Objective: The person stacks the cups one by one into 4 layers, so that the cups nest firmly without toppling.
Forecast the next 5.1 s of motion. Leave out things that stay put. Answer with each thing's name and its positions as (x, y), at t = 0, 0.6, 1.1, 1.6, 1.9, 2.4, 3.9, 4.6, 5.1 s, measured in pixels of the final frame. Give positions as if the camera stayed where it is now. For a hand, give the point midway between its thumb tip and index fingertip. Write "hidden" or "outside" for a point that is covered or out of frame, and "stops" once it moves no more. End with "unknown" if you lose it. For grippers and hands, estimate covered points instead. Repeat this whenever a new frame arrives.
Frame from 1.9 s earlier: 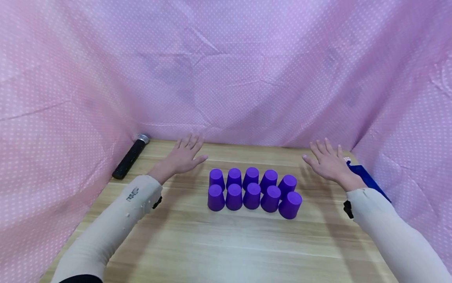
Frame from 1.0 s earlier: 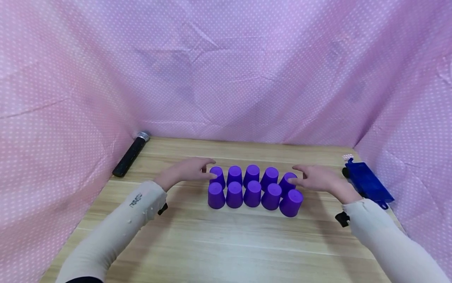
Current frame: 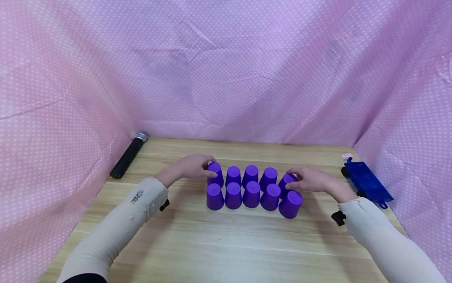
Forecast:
purple plastic cup: (215, 173) (216, 166) (223, 158) (236, 154) (241, 155) (248, 157) stops
left hand: (215, 172) (216, 163) (224, 155) (237, 151) (243, 150) (249, 153) (253, 149) (236, 166) (235, 172)

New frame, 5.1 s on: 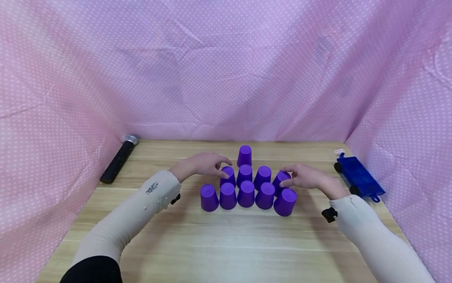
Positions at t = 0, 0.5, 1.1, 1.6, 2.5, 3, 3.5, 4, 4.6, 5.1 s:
purple plastic cup: (281, 182) (281, 182) (282, 182) (282, 180) (269, 155) (260, 156) stops
right hand: (280, 179) (280, 179) (280, 179) (281, 178) (268, 149) (259, 152) (257, 153) (257, 153) (257, 149) (261, 159)

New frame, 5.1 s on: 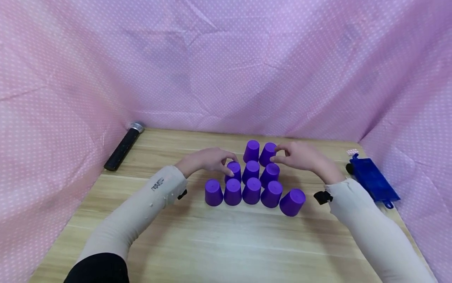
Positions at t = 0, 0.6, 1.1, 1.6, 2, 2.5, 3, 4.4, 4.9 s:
purple plastic cup: (234, 171) (234, 172) (235, 173) (233, 165) (234, 158) (240, 151) (242, 150) (243, 150) (242, 145)
left hand: (234, 172) (235, 171) (235, 171) (233, 158) (233, 152) (237, 146) (238, 145) (238, 146) (247, 149)
right hand: (271, 157) (270, 171) stops

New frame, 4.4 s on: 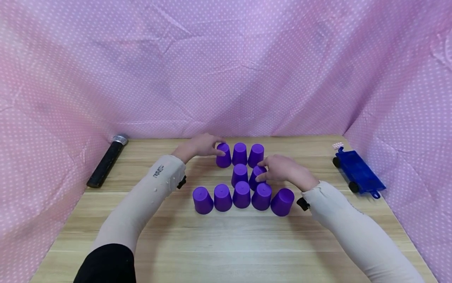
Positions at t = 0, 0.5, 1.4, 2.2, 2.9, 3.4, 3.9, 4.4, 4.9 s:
purple plastic cup: (257, 176) (258, 176) (271, 172) (275, 159) stops
left hand: (224, 150) (232, 153) (241, 172) stops
right hand: (256, 174) (256, 174) (270, 170) (275, 153) stops

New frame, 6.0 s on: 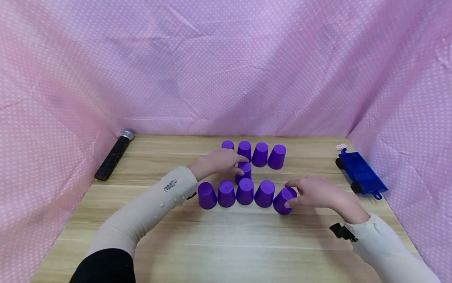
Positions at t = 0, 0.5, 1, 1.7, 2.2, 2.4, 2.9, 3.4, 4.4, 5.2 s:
purple plastic cup: (244, 171) (243, 170) (241, 165) (237, 146) (236, 137) stops
left hand: (246, 169) (245, 168) (241, 158) (237, 141) (235, 130) (234, 129) (235, 130) (234, 130) (233, 128) (213, 172)

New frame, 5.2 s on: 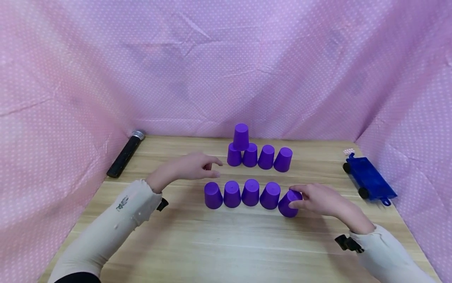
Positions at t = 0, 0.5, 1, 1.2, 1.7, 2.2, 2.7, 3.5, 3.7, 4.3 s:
purple plastic cup: (290, 204) (294, 198) (307, 163) (305, 156) (297, 145) (286, 140) (280, 140) stops
left hand: (220, 172) (214, 185) (211, 192) stops
right hand: (288, 200) (295, 195) (308, 163) (306, 155) (296, 139) (285, 134) (279, 135) (278, 135) (279, 136) (281, 129)

